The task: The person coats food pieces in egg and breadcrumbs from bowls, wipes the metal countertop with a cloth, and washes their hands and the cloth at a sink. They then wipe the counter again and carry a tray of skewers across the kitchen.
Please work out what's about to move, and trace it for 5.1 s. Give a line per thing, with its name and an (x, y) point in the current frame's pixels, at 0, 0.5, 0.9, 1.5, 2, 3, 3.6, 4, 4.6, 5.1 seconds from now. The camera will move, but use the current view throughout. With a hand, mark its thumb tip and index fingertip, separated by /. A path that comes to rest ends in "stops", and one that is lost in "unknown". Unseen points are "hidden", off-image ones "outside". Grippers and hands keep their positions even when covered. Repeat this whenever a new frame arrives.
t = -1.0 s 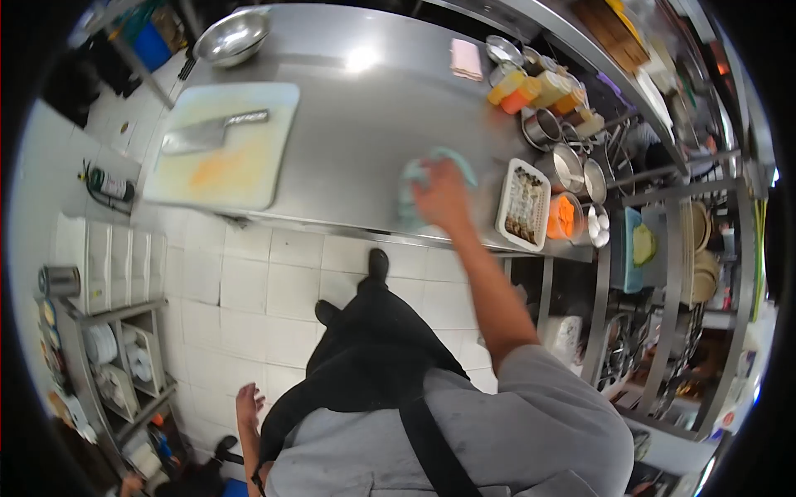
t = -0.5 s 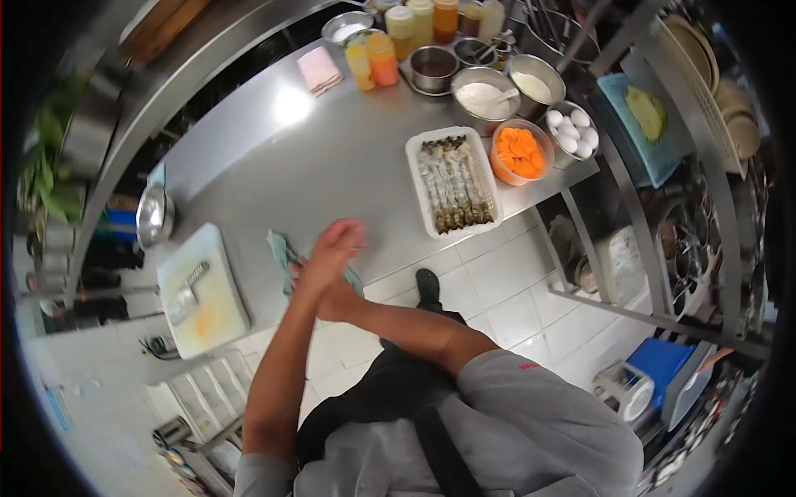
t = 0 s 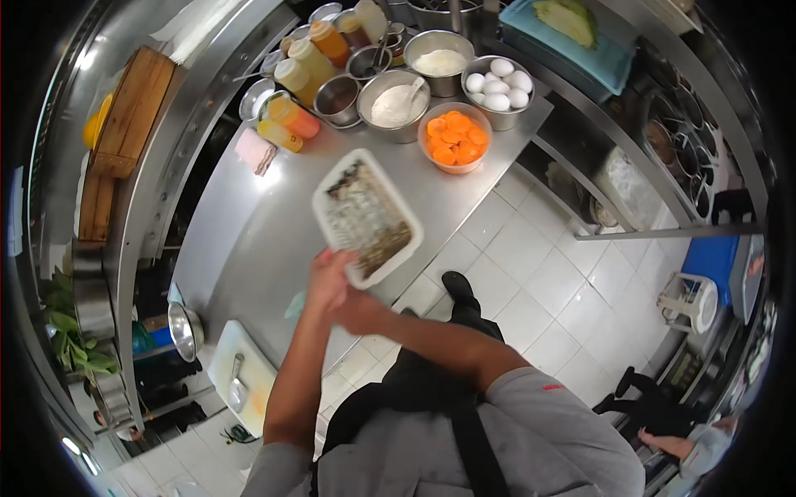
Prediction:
teal cleaning cloth: (297, 306) (424, 285) (254, 321) (216, 249) (217, 232) (378, 274) (229, 365) (341, 398) stops
white tray of shrimp skewers: (367, 217) (254, 336) (246, 389) (259, 380) (260, 380) (269, 375) (235, 373) (326, 395) (623, 473) (742, 350)
left hand: (349, 254)/(352, 244) (256, 367)/(256, 353) (257, 414)/(254, 403) (271, 410)/(269, 400) (271, 410)/(271, 401) (272, 401)/(273, 393) (241, 400)/(240, 391) (317, 425)/(319, 415) outside/(581, 496) (731, 367)/(728, 368)
right hand: (346, 319)/(336, 305) (456, 264)/(460, 243) (288, 332)/(274, 315) (245, 255)/(237, 238) (228, 250)/(225, 230) (418, 241)/(418, 222) (306, 310)/(292, 294) (488, 386)/(495, 369) (603, 486)/(601, 489) (680, 430)/(677, 427)

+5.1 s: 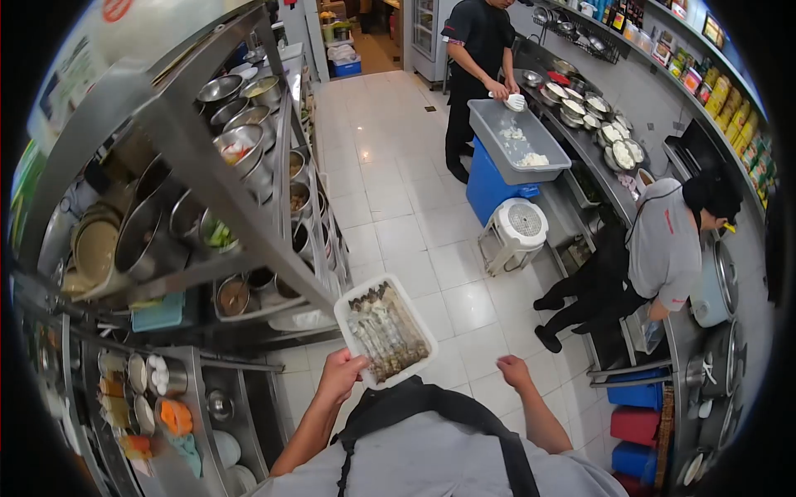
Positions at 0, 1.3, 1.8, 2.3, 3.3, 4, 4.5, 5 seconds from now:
white tray of shrimp skewers: (384, 331) (347, 98) (352, 66) (345, 44) (327, 26) (311, 23) (287, 22) (258, 26)
left hand: (367, 359)/(369, 358) (345, 108)/(346, 109) (347, 71)/(347, 73) (343, 47)/(343, 49) (325, 27)/(325, 28) (309, 24)/(310, 25) (287, 23)/(288, 23) (260, 26)/(260, 27)
right hand: (498, 364)/(499, 360) (440, 124)/(442, 129) (458, 158)/(459, 162) (412, 90)/(411, 89) (371, 57)/(372, 59) (343, 38)/(345, 40) (337, 34)/(339, 35) (270, 32)/(271, 35)

